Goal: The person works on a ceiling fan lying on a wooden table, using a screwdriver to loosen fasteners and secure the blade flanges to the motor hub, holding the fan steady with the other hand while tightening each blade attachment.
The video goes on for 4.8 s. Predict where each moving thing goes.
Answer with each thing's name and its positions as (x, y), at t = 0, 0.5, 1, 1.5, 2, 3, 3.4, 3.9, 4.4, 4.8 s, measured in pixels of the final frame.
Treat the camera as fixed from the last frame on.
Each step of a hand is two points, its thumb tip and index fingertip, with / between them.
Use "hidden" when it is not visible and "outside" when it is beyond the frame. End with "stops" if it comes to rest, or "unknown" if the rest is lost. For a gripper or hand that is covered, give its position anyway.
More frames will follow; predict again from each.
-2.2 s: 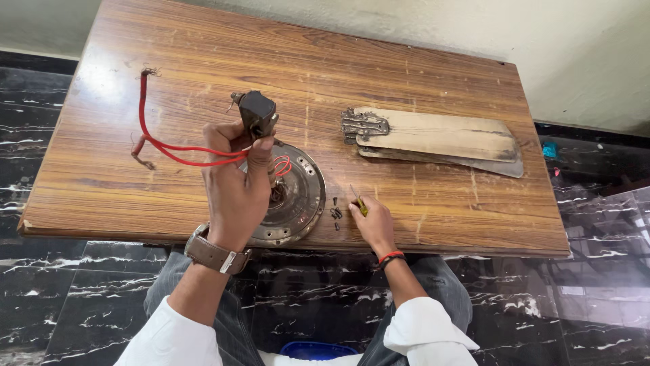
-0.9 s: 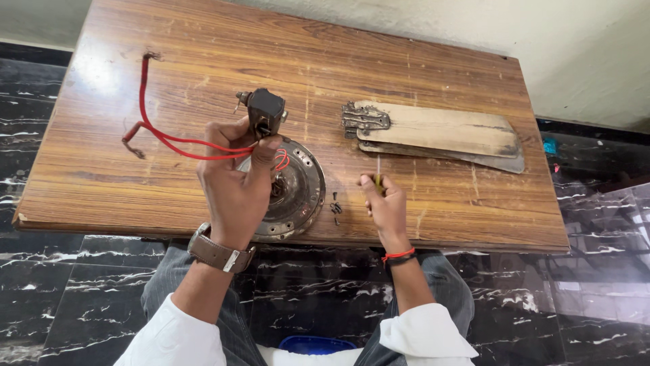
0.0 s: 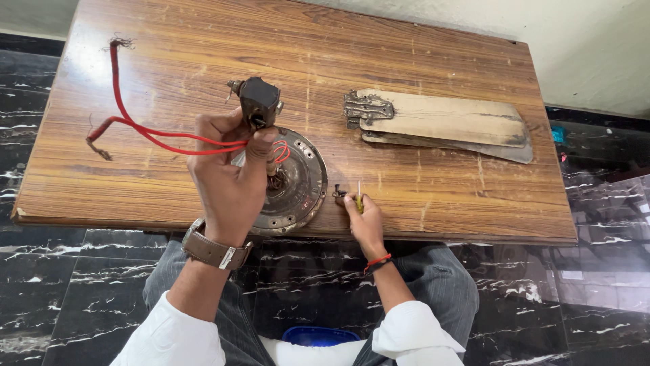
yellow-handled screwdriver: (360, 199) (346, 199) (354, 209) (346, 205) (338, 201) (339, 196) (355, 154) (340, 147) (339, 151) (339, 146)
left hand: (271, 131)/(249, 118) (274, 130)/(251, 119) (275, 130)/(252, 119) (272, 128)/(248, 116) (271, 127)/(247, 116) (270, 133)/(251, 125) (283, 131)/(260, 116) (284, 131)/(263, 121) stops
right hand: (344, 191)/(341, 196) (337, 196)/(339, 189) (345, 206)/(347, 201) (339, 203)/(339, 197) (333, 202)/(335, 191) (333, 196)/(337, 194) (335, 152)/(334, 151) (308, 138)/(309, 129) stops

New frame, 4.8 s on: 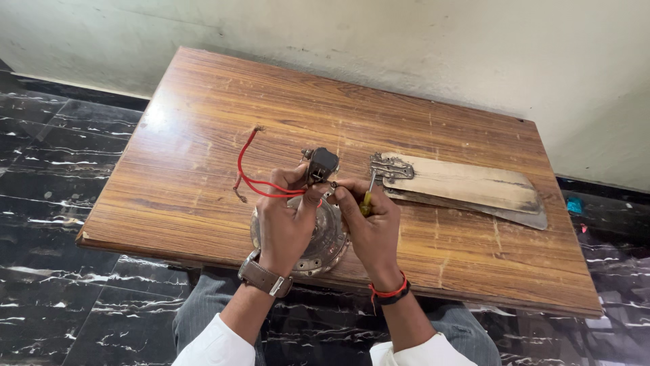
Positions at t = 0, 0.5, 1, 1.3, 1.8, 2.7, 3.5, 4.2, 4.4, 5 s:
yellow-handled screwdriver: (367, 198) (361, 212) (361, 207) (362, 203) (357, 203) (382, 199) (374, 200) (375, 191) stops
right hand: (341, 192)/(339, 185) (337, 196)/(344, 188) (337, 196)/(341, 185) (337, 196)/(343, 187) (333, 194)/(343, 186) (358, 193)/(354, 183) (344, 192)/(348, 177) (342, 188)/(344, 180) (345, 182)/(344, 185) (355, 177)/(349, 188)

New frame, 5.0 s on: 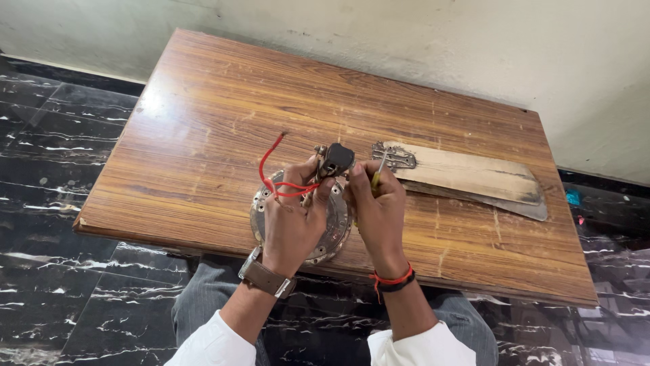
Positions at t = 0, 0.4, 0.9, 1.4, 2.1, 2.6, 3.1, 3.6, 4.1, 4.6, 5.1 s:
yellow-handled screwdriver: (377, 177) (374, 190) (372, 197) (369, 199) (368, 196) (365, 193) (363, 189) (367, 186) (357, 189) (362, 189) (357, 188)
right hand: (358, 165)/(351, 177) (344, 184)/(351, 175) (344, 189)/(357, 172) (345, 190)/(349, 170) (347, 188)/(350, 167) (337, 181)/(346, 167) (339, 180)/(342, 168) (344, 175)/(345, 161) (332, 184)/(341, 167) (337, 182)/(346, 165) (335, 178)/(343, 167)

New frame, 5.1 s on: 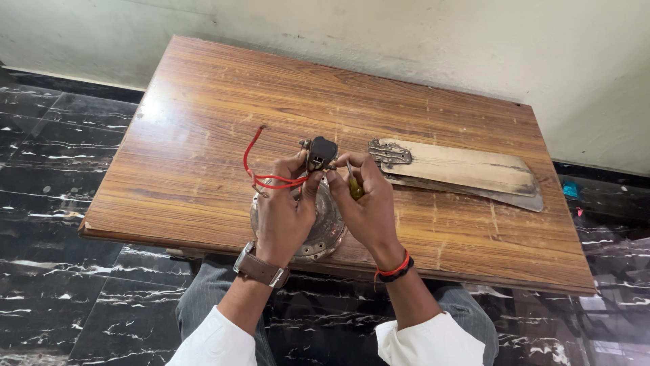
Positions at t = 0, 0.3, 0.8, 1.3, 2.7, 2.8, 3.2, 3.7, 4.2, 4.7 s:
right hand: (331, 174)/(339, 164) (334, 166)/(335, 173) (333, 171)/(335, 165) (331, 173)/(336, 164) (330, 183)/(332, 167) (333, 182)/(337, 161) (326, 180)/(336, 159) (324, 167)/(324, 170) (328, 168)/(331, 164) (327, 170)/(332, 164)

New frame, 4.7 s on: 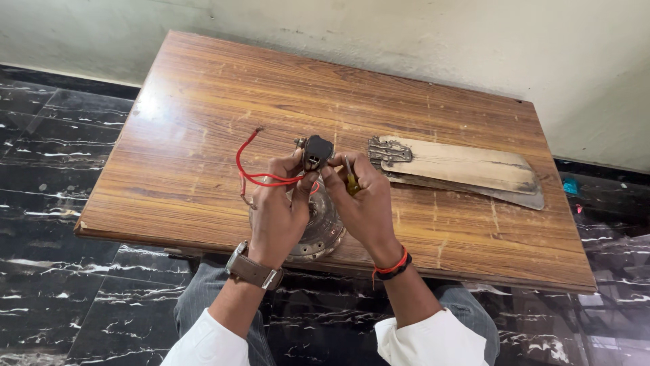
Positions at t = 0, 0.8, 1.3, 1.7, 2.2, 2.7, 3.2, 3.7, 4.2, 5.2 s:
ceiling fan motor with downrod and red wires: (299, 208) (303, 214) (302, 203) (302, 203) (300, 205) (306, 201) (308, 196) stops
yellow-handled screwdriver: (351, 180) (395, 227) (383, 240) (404, 218) (358, 230) (357, 234) (362, 235) (403, 228) (411, 201) (415, 203)
left hand: (311, 174)/(300, 159) (319, 160)/(305, 144) (291, 201)/(272, 185) (272, 218)/(250, 209) (268, 226)/(243, 221) (283, 216)/(249, 207) (278, 210)/(243, 195) (279, 210)/(249, 203) (267, 202)/(244, 195) (312, 217)/(274, 191)
right hand: (326, 169)/(332, 163) (381, 213)/(378, 206) (376, 229)/(374, 224) (393, 208)/(390, 209) (347, 226)/(352, 224) (343, 229)/(342, 236) (348, 231)/(359, 253) (394, 214)/(387, 221) (420, 177)/(409, 178) (432, 177)/(415, 180)

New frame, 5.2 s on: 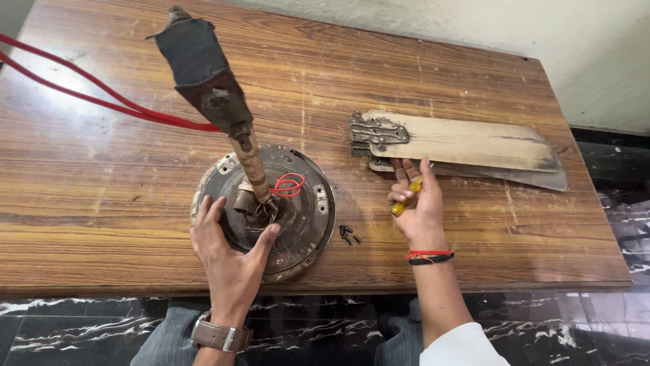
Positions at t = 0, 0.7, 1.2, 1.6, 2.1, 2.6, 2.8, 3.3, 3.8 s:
yellow-handled screwdriver: (409, 194) (423, 198) (404, 237) (392, 237) (381, 238) (387, 239) (390, 235) (395, 248) (392, 255)
beige fan blade with metal flange: (455, 142) (458, 150) (456, 179) (442, 177) (432, 179) (437, 179) (436, 179) (456, 206) (447, 210)
left hand: (278, 228)/(222, 197) (283, 230)/(234, 200) (289, 235)/(231, 206) (296, 226)/(237, 196) (292, 228)/(233, 196) (295, 229)/(235, 196) (295, 229)/(236, 195) (289, 233)/(237, 187) (290, 231)/(237, 185)
right hand: (430, 160)/(408, 165) (427, 168)/(428, 173) (405, 209)/(406, 214) (393, 208)/(393, 211) (376, 208)/(383, 216) (385, 208)/(387, 214) (386, 203)/(389, 208) (398, 214)/(396, 220) (392, 223)/(390, 227)

